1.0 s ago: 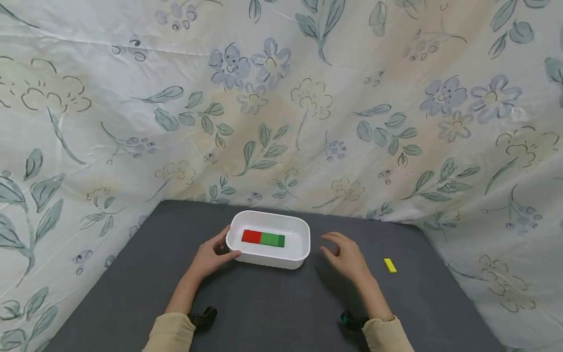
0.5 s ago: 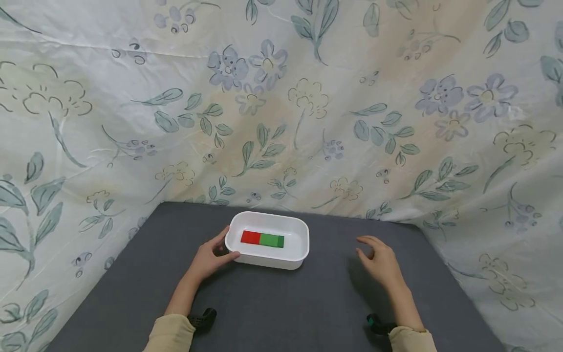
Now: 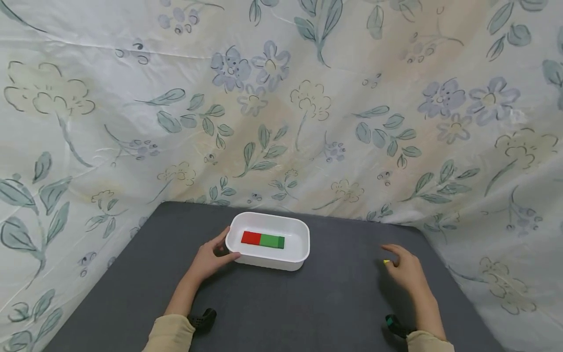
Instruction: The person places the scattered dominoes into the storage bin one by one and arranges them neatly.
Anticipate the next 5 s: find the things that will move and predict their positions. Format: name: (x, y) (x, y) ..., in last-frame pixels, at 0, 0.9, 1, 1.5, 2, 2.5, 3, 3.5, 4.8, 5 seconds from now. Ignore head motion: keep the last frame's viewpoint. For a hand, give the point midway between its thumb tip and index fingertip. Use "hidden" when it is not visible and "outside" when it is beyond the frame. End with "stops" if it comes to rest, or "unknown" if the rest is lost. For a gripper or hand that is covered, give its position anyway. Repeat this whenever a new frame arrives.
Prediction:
yellow domino: (386, 261) (390, 267) (390, 267) (390, 267) (388, 267) (389, 261) (391, 249) (382, 249) (333, 237) (327, 236)
right hand: (389, 255) (396, 270) (396, 270) (394, 270) (391, 269) (391, 264) (394, 252) (383, 251) (334, 240) (328, 238)

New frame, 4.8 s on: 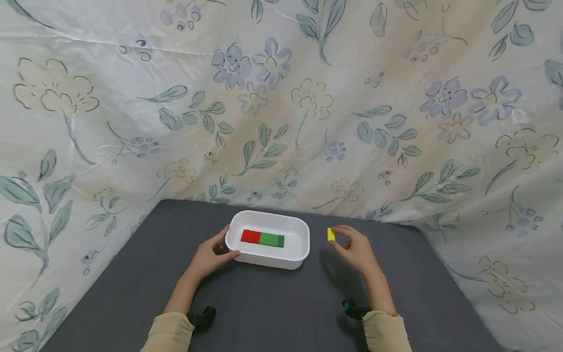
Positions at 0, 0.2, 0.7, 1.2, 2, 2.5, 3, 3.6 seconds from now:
yellow domino: (331, 235) (325, 233) (313, 232) (298, 229) (285, 236) (286, 239) stops
right hand: (333, 237) (327, 236) (314, 235) (299, 233) (285, 239) (287, 240) stops

